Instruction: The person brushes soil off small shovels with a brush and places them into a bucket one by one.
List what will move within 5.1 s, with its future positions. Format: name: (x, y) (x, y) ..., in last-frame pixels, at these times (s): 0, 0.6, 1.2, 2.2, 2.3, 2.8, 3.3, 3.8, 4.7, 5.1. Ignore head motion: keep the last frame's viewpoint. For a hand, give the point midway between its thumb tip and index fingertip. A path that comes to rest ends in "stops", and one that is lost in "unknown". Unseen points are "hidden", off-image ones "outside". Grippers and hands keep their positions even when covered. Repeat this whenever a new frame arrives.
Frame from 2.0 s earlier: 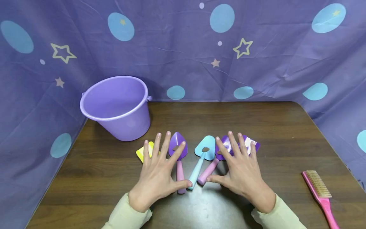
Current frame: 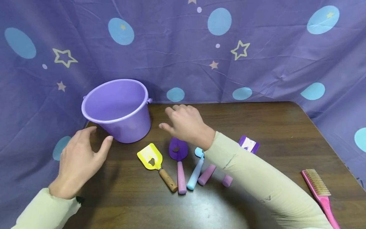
purple plastic bucket: (118, 110) (118, 110) (118, 109) (120, 109) (121, 109) (127, 109) (136, 108) (144, 108) (161, 105) (167, 104)
left hand: (99, 134) (74, 120) (82, 115) (89, 114) (89, 114) (96, 114) (105, 112) (115, 112) (134, 110) (141, 108)
right hand: (161, 121) (141, 110) (134, 108) (136, 107) (137, 107) (144, 106) (152, 106) (161, 105) (179, 103) (186, 102)

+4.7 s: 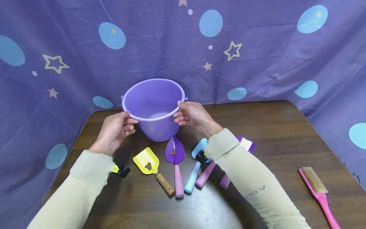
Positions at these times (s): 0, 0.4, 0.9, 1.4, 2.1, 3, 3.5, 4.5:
purple plastic bucket: (155, 109) (161, 108) (170, 106) (178, 105) (189, 104) (195, 104) stops
left hand: (127, 114) (135, 113) (145, 110) (154, 109) (164, 107) (171, 107) (171, 107) (166, 115)
right hand: (173, 106) (181, 104) (190, 102) (199, 101) (209, 101) (216, 101) (215, 101) (225, 107)

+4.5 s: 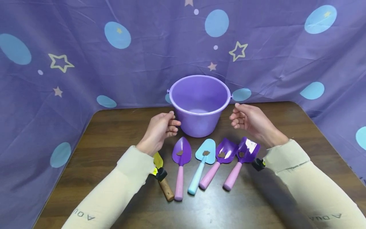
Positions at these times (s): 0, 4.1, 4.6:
left hand: (170, 115) (161, 186) (156, 189)

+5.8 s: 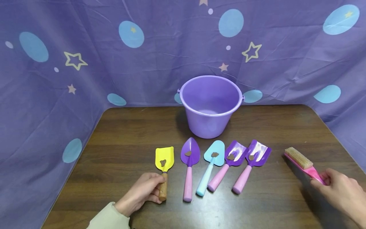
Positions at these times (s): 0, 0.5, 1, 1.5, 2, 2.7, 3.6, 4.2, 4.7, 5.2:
yellow shovel with wooden handle: (165, 171) (165, 171) (164, 169) (163, 164) (162, 161) (164, 156) (163, 150) (163, 152) (162, 153) (162, 156)
pink scrub brush: (309, 169) (296, 164) (260, 160) (230, 156) (195, 152) (179, 146) (176, 145) (176, 146) (178, 144) (180, 142)
left hand: (161, 182) (162, 181) (162, 177) (161, 172) (158, 169) (161, 163) (157, 158) (157, 159) (157, 160) (156, 163)
right hand: (311, 181) (300, 177) (272, 170) (240, 163) (205, 157) (185, 150) (181, 150) (180, 151) (182, 149) (181, 148)

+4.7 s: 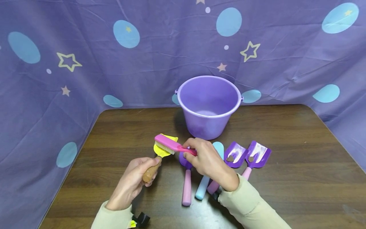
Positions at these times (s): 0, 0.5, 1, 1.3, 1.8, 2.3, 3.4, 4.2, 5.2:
yellow shovel with wooden handle: (160, 156) (160, 159) (157, 162) (158, 161) (156, 162) (156, 166) (156, 164) (157, 165) (148, 147)
pink scrub brush: (176, 147) (178, 144) (175, 143) (170, 155) (172, 154) (176, 148) (173, 153) (183, 140) (182, 133)
left hand: (155, 164) (154, 166) (151, 170) (151, 169) (149, 171) (150, 174) (149, 173) (150, 173) (145, 156)
right hand: (180, 151) (180, 150) (178, 149) (174, 156) (176, 157) (178, 153) (177, 156) (184, 146) (185, 140)

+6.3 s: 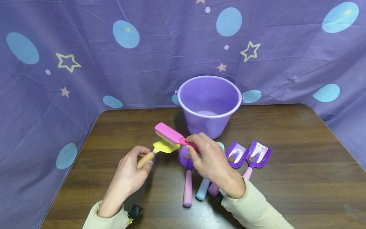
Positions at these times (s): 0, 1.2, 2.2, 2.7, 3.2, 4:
pink scrub brush: (177, 138) (184, 141) (176, 145) (188, 141) (171, 147) (182, 142)
right hand: (182, 145) (185, 147) (180, 151) (188, 146) (177, 153) (185, 149)

